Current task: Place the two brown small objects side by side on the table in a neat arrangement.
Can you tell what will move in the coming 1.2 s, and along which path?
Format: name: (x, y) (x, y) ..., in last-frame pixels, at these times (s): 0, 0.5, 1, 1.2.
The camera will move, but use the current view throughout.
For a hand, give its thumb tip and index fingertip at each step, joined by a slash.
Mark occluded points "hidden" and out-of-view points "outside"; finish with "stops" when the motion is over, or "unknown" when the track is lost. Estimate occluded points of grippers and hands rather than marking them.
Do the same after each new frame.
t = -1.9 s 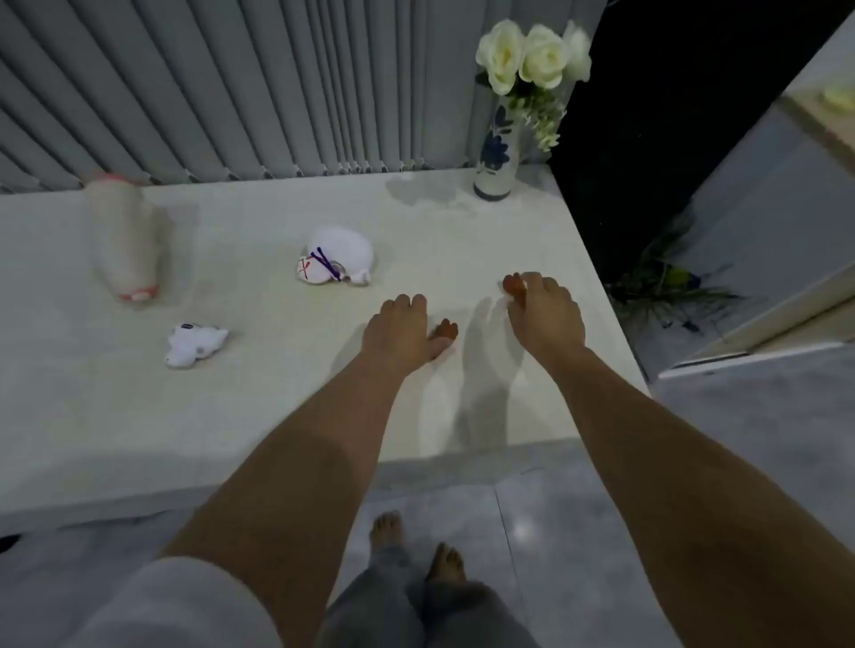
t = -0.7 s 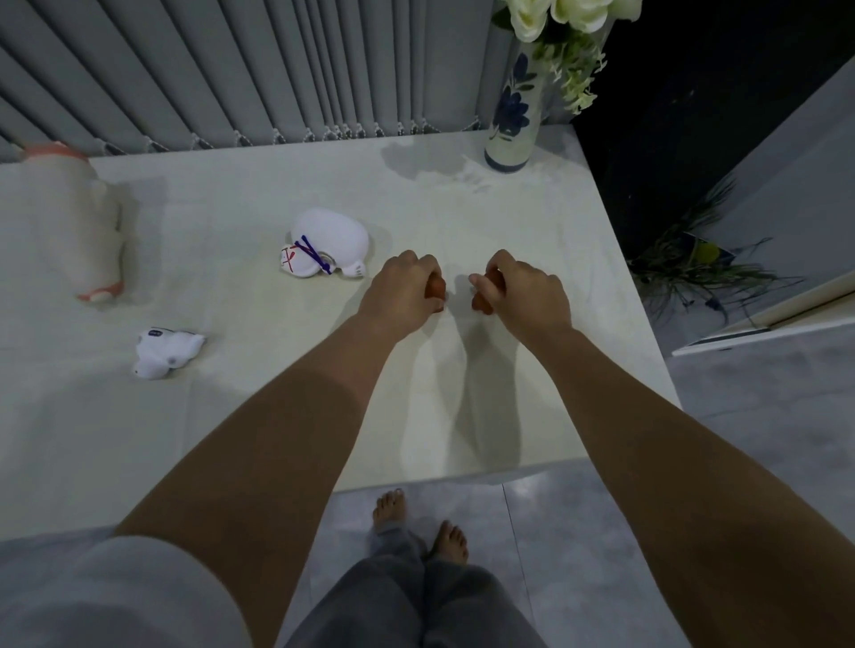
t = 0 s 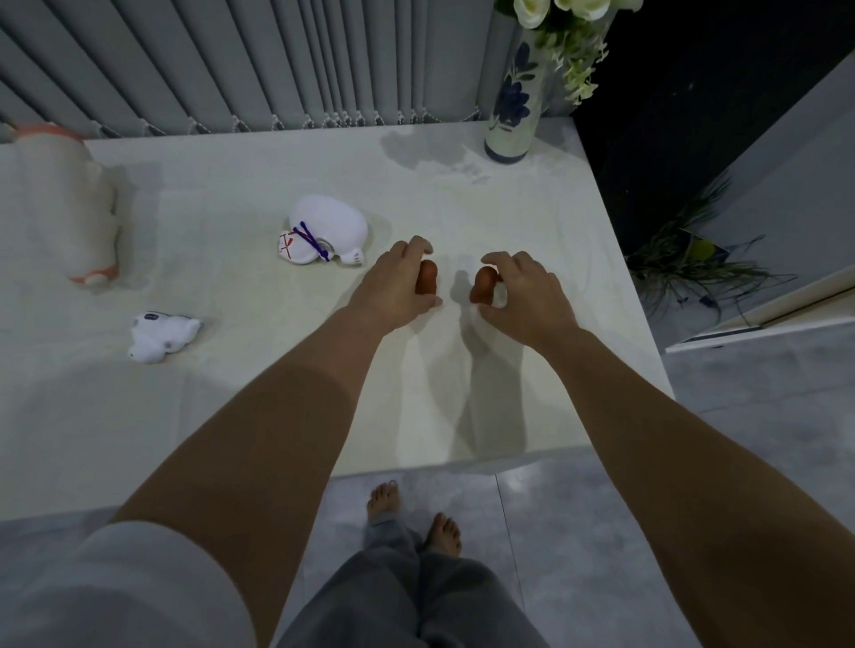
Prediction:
small brown figurine: (426, 278) (435, 271) (455, 262) (456, 261)
small brown figurine: (484, 285) (488, 272) (496, 265) (496, 264)
left hand: (434, 303)/(429, 258) (439, 286)/(433, 265) (456, 275)/(455, 238) (458, 271)/(456, 243)
right hand: (486, 304)/(489, 267) (490, 284)/(489, 245) (498, 277)/(499, 250) (494, 273)/(499, 244)

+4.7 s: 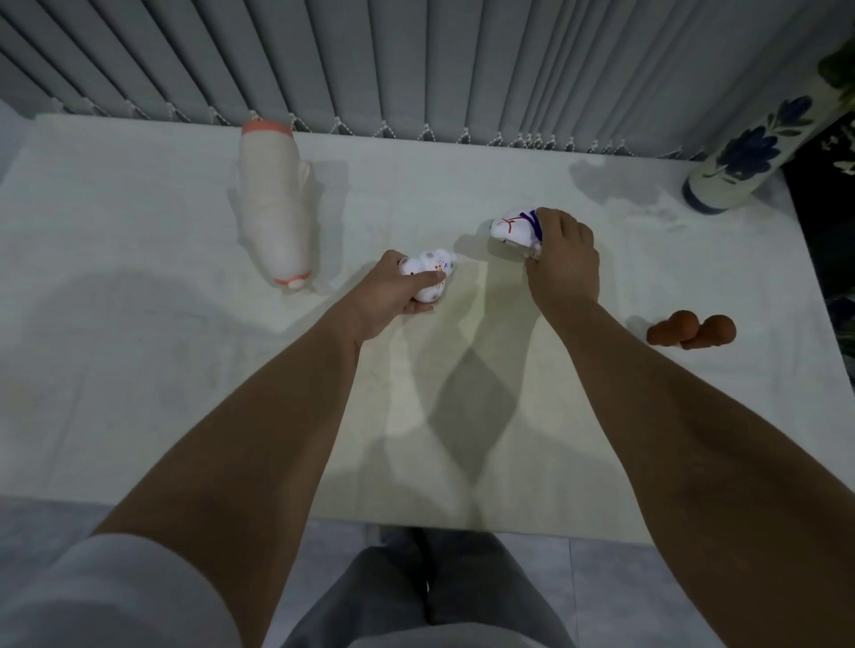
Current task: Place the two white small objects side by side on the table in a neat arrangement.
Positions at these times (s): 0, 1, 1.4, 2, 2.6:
small white cat figurine: (427, 271) (449, 292) (476, 294) (515, 298) (529, 295)
larger white cat figurine with purple ribbon: (526, 233) (517, 285) (551, 290) (584, 299) (590, 299)
left hand: (449, 274)/(435, 275) (453, 300)/(437, 265) (469, 300)/(464, 284) (501, 301)/(499, 276) (514, 297)/(516, 274)
right hand: (546, 258)/(545, 219) (519, 313)/(537, 262) (553, 315)/(572, 281) (596, 311)/(603, 290) (618, 314)/(611, 285)

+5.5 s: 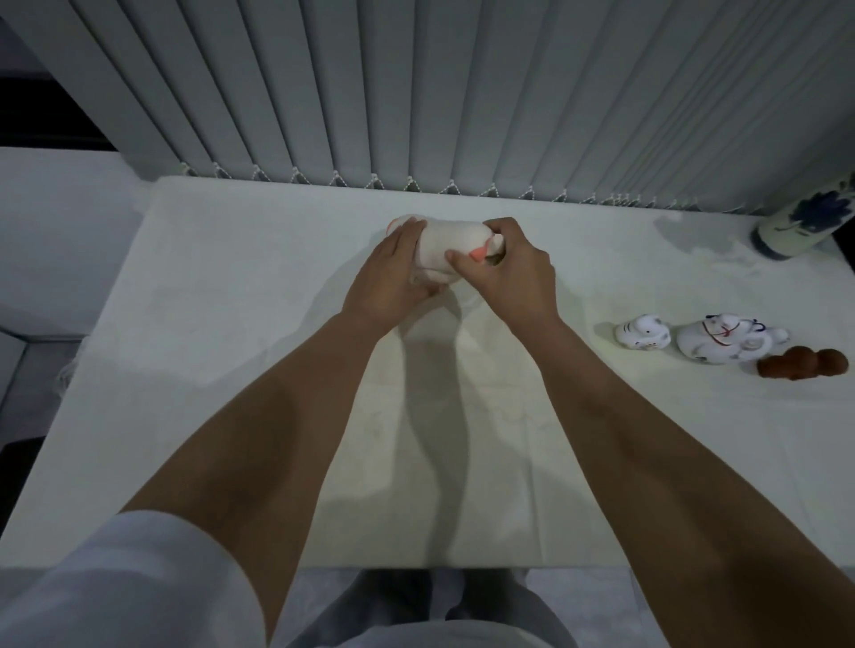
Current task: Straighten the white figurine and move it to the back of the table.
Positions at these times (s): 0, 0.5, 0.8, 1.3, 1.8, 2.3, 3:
tall white doll figurine with pink flowers: (448, 249) (494, 258) (488, 252) (487, 252) (568, 250) (606, 262) (611, 260)
left hand: (442, 286)/(420, 222) (494, 276)/(480, 248) (479, 271)/(470, 246) (487, 283)/(462, 249) (564, 279)/(542, 245) (599, 291)/(582, 255) (600, 292)/(576, 253)
right hand: (452, 250)/(484, 229) (504, 196)/(536, 221) (527, 202)/(518, 219) (488, 299)/(507, 256) (566, 292)/(583, 263) (597, 306)/(623, 280) (602, 302)/(633, 262)

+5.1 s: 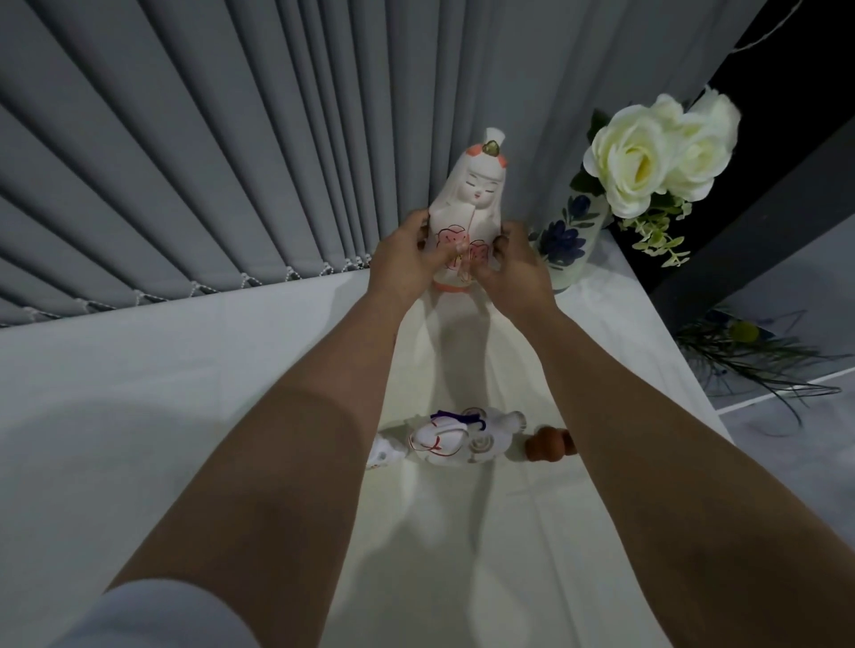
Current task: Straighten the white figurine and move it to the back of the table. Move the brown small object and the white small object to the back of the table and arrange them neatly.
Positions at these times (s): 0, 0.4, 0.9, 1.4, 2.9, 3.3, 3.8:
small brown figurine: (545, 445) (545, 445) (545, 445) (549, 439) (538, 334) stops
small brown figurine: (569, 442) (569, 442) (569, 442) (587, 448) (587, 344) stops
left hand: (469, 245)/(440, 222) (462, 242)/(424, 216) (554, 374)/(524, 338) (553, 463)/(543, 428) (555, 348)/(549, 324) (552, 349)/(532, 305) (440, 372)/(430, 360)
right hand: (465, 257)/(497, 234) (475, 256)/(499, 240) (586, 377)/(579, 334) (578, 456)/(576, 443) (583, 350)/(586, 328) (586, 355)/(605, 315) (526, 392)/(533, 355)

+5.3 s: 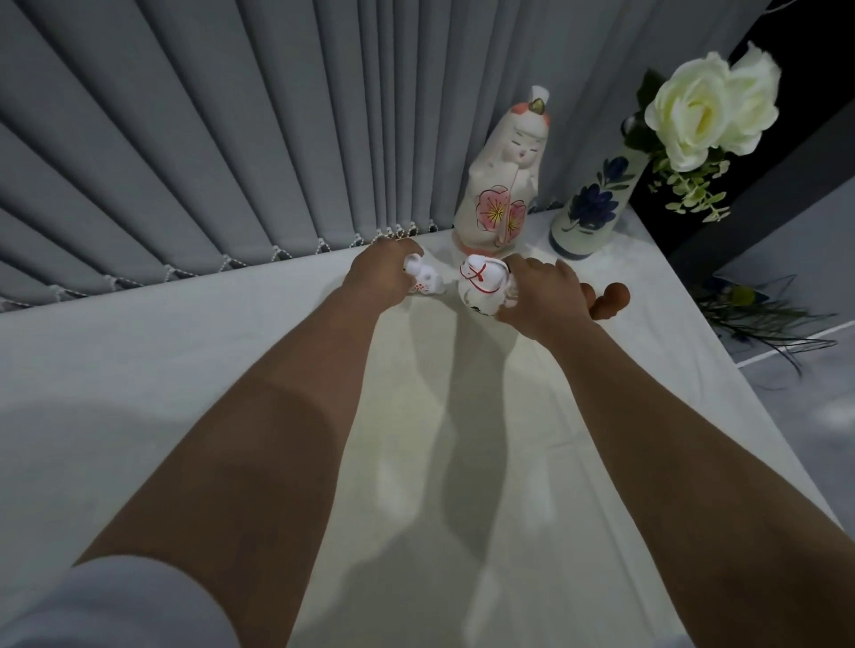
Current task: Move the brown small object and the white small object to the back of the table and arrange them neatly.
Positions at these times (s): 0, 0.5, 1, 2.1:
small white cat figurine: (423, 275) (426, 268) (435, 255) (434, 258)
left hand: (408, 279)/(419, 253) (416, 268)/(417, 247) (427, 253)/(427, 226) (419, 252)/(419, 234)

